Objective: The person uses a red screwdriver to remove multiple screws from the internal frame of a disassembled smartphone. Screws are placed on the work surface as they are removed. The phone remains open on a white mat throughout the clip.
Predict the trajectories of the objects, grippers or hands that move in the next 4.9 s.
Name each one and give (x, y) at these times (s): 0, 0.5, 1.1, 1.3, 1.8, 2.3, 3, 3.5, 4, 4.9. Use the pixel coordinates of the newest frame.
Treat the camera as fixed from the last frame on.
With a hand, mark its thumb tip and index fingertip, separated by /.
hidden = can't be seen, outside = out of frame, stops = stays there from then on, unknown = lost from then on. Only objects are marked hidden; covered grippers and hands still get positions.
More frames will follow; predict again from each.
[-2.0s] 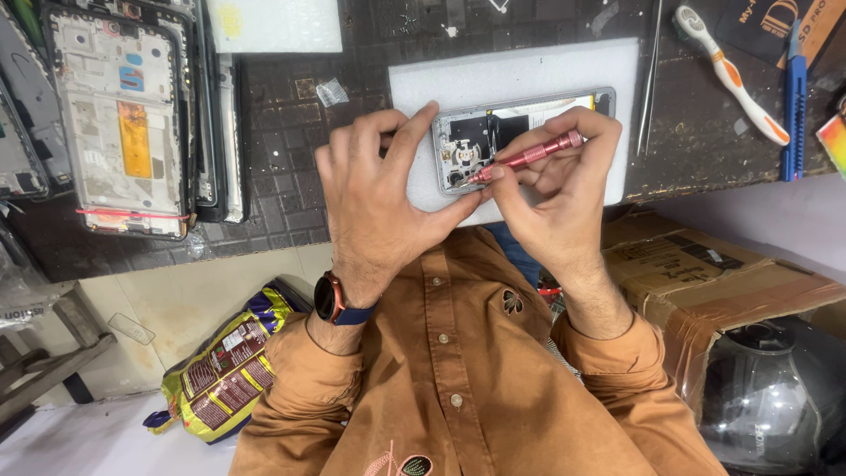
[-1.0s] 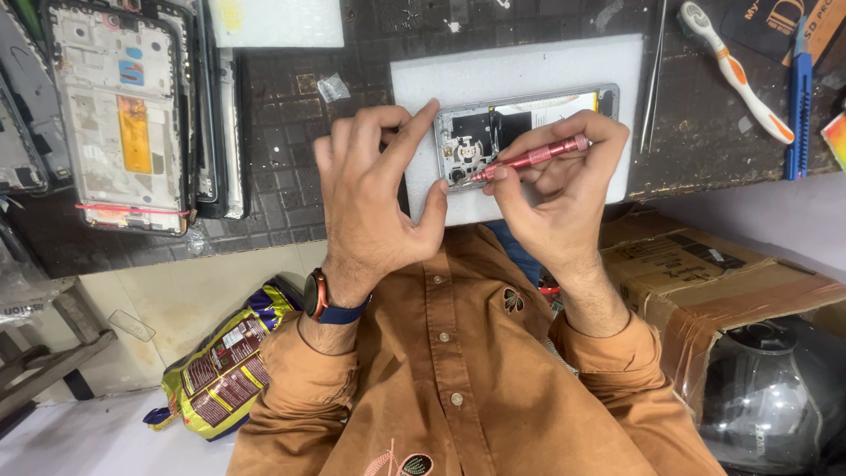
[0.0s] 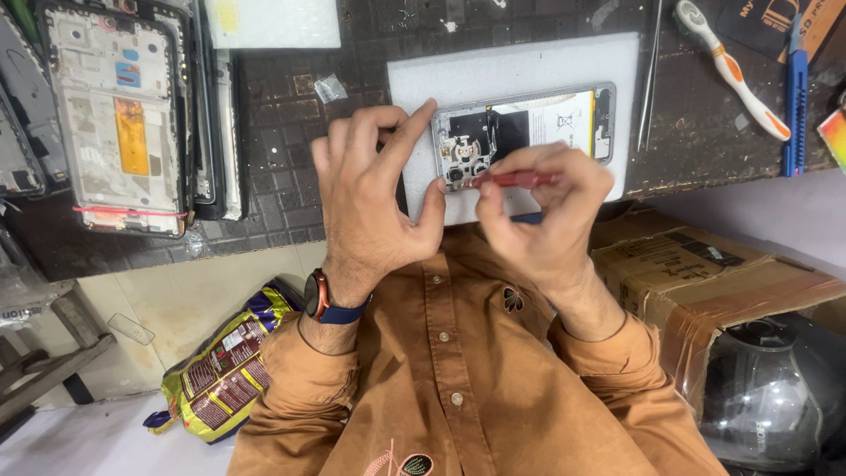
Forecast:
red precision screwdriver: (517, 178) (483, 203) (470, 188) (463, 191) (462, 192) (459, 190) (547, 14) outside (526, 12) (564, 94)
left hand: (434, 191)/(428, 103) (425, 185)/(427, 102) (418, 181)/(426, 100) (420, 182)/(425, 99) (424, 180)/(426, 98) stops
right hand: (488, 180)/(535, 161) (458, 216)/(450, 204) (484, 209)/(509, 174) (471, 215)/(508, 185) (471, 223)/(510, 201) (479, 204)/(502, 197) (503, 3)/outside outside unknown

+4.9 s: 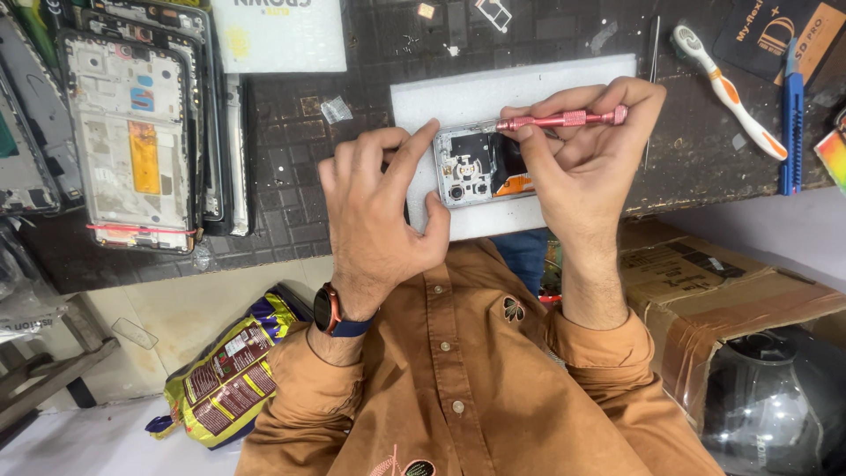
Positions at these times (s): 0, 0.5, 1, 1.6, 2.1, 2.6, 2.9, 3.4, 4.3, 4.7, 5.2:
red precision screwdriver: (560, 119) (558, 132) (561, 135) (563, 135) (567, 134) (562, 133) (560, 137) (534, 140) (516, 134) (507, 131) (505, 126)
left hand: (429, 199)/(430, 121) (481, 173)/(460, 138) (473, 161)/(463, 153) (475, 161)/(464, 154) (490, 181)/(461, 136) (491, 182)/(460, 136) (491, 182)/(460, 133) (487, 180)/(460, 130) (473, 171)/(456, 132) (470, 170)/(442, 132) (460, 174)/(444, 129)
right hand: (531, 119)/(593, 114) (527, 137)/(594, 114) (528, 139)/(596, 116) (532, 137)/(599, 111) (535, 132)/(606, 112) (532, 133)/(598, 116) (530, 135)/(599, 114) (497, 138)/(560, 104) (461, 140)/(485, 109) (467, 148)/(456, 129) (487, 141)/(545, 113)

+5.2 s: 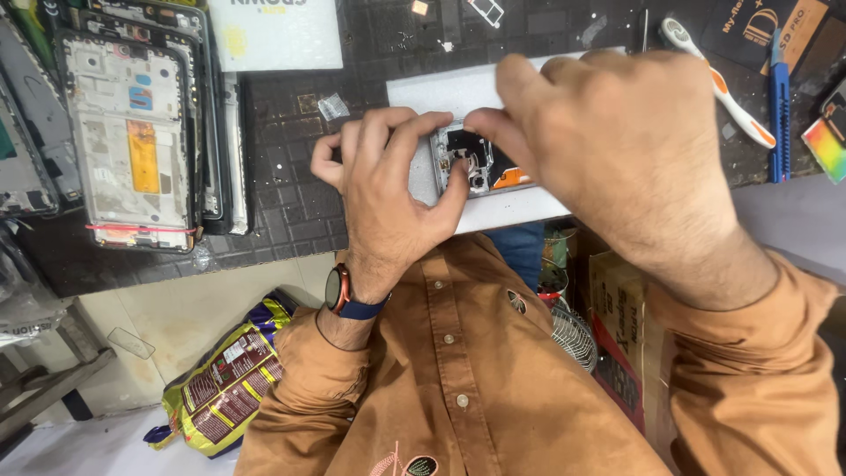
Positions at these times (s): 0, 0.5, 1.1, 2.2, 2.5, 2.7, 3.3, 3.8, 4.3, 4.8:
red precision screwdriver: (503, 117) (501, 113) hidden (490, 117) (496, 117) (499, 114) (502, 116) (529, 122) (604, 167) (585, 180)
tiny screw: hidden hidden hidden hidden hidden hidden hidden hidden (451, 183) (477, 197)
left hand: (460, 168)/(443, 124) (441, 171)/(443, 120) (430, 180)/(437, 121) (389, 33)/(370, 11) (390, 38)/(375, 30) (395, 43)/(380, 48) (340, 30)/(338, 35) (387, 111)/(362, 77) (442, 185)/(411, 167) (466, 200)/(438, 179)
right hand: (485, 134)/(542, 104) (501, 124)/(551, 90) (487, 126)/(554, 97) (488, 134)/(528, 108) (493, 133)/(533, 110) (498, 130)/(528, 105) (496, 132)/(522, 113) (499, 131)/(545, 86) (555, 165)/(700, 129) (534, 182)/(674, 152)

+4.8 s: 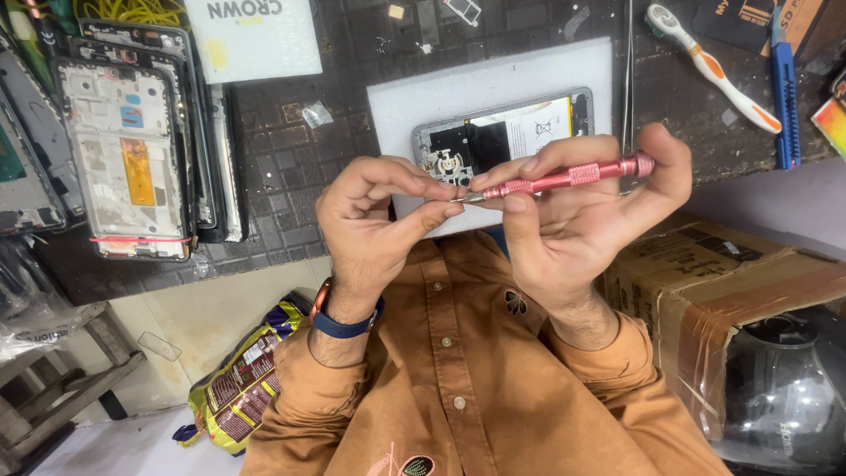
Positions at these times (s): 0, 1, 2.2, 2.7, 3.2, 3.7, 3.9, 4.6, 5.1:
red precision screwdriver: (562, 178) (500, 104) (473, 129) hidden hidden hidden hidden hidden (492, 133)
tiny screw: (459, 200) (422, 134) hidden hidden hidden hidden hidden hidden hidden
left hand: (449, 203)/(418, 184) (378, 164)/(368, 153) (381, 164)/(367, 147) (358, 157)/(361, 146) (348, 157)/(359, 144) (349, 159)/(360, 149) (350, 160)/(359, 147) (354, 155)/(362, 144) (372, 144)/(369, 137)
right hand: (514, 182)/(648, 147) (463, 105)/(535, 50) (432, 129)/(476, 85) (398, 142)/(376, 129) (416, 128)/(464, 92) (412, 119)/(454, 81) (403, 126)/(443, 87) (406, 138)/(451, 108) (455, 129)/(489, 92)

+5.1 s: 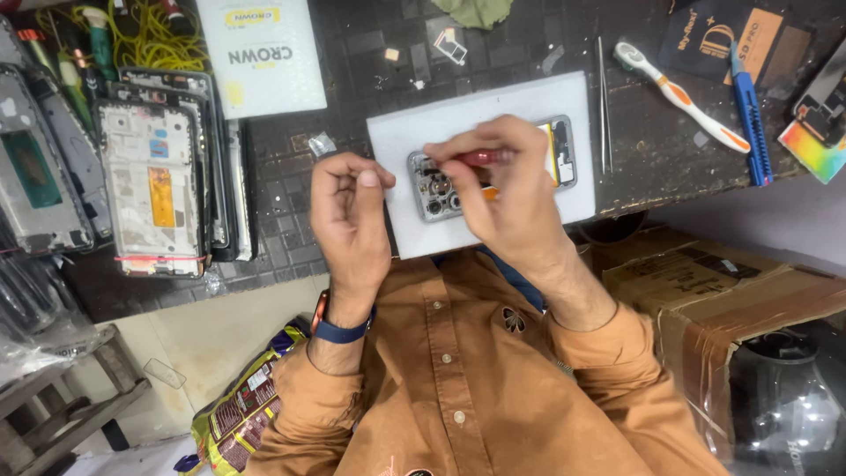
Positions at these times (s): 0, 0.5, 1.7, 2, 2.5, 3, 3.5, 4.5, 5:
red precision screwdriver: (481, 157) (557, 141) (586, 137) (518, 164) (500, 181) (492, 194) (490, 195) (459, 196) (451, 196)
left hand: (374, 170)/(371, 163) (384, 79)/(370, 68) (366, 144)/(387, 158) (395, 167)/(406, 185) (406, 169)/(412, 183) (404, 170)/(412, 182) (395, 172)/(415, 179) (331, 195)/(393, 164) (325, 199)/(390, 166)
right hand: (448, 154)/(477, 122) (535, 116)/(589, 105) (533, 115)/(664, 86) (461, 152)/(592, 104) (440, 171)/(548, 139) (436, 183)/(531, 173) (436, 177)/(568, 160) (426, 201)/(478, 160) (421, 207)/(427, 187)

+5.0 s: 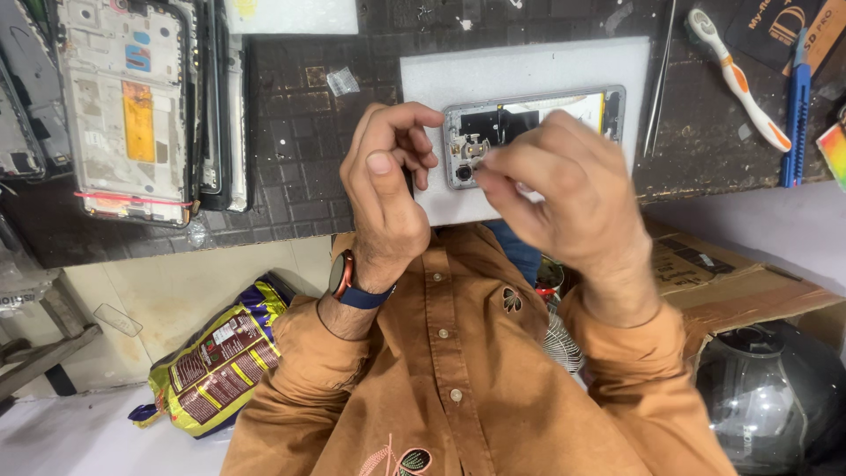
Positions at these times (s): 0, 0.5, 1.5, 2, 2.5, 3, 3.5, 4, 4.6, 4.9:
red precision screwdriver: (512, 166) (499, 165) hidden hidden (505, 149) (533, 164) (583, 135) (585, 138) (568, 142) (567, 140)
left hand: (370, 151)/(433, 120) (371, 151)/(434, 122) (377, 152)/(436, 121) (421, 117)/(436, 109) (437, 30)/(421, 19) (435, 13)/(412, 20) (436, 93)/(427, 100) (464, 143)/(455, 130) (463, 141)/(464, 128) (465, 139)/(464, 126)
right hand: (471, 174)/(492, 151) (503, 182)/(567, 158) (510, 182)/(548, 159) (497, 188)/(509, 159) (506, 178)/(540, 156) (504, 171)/(544, 137) (527, 141)/(626, 89) (523, 139)/(641, 106) (506, 142)/(615, 115) (506, 139)/(613, 111)

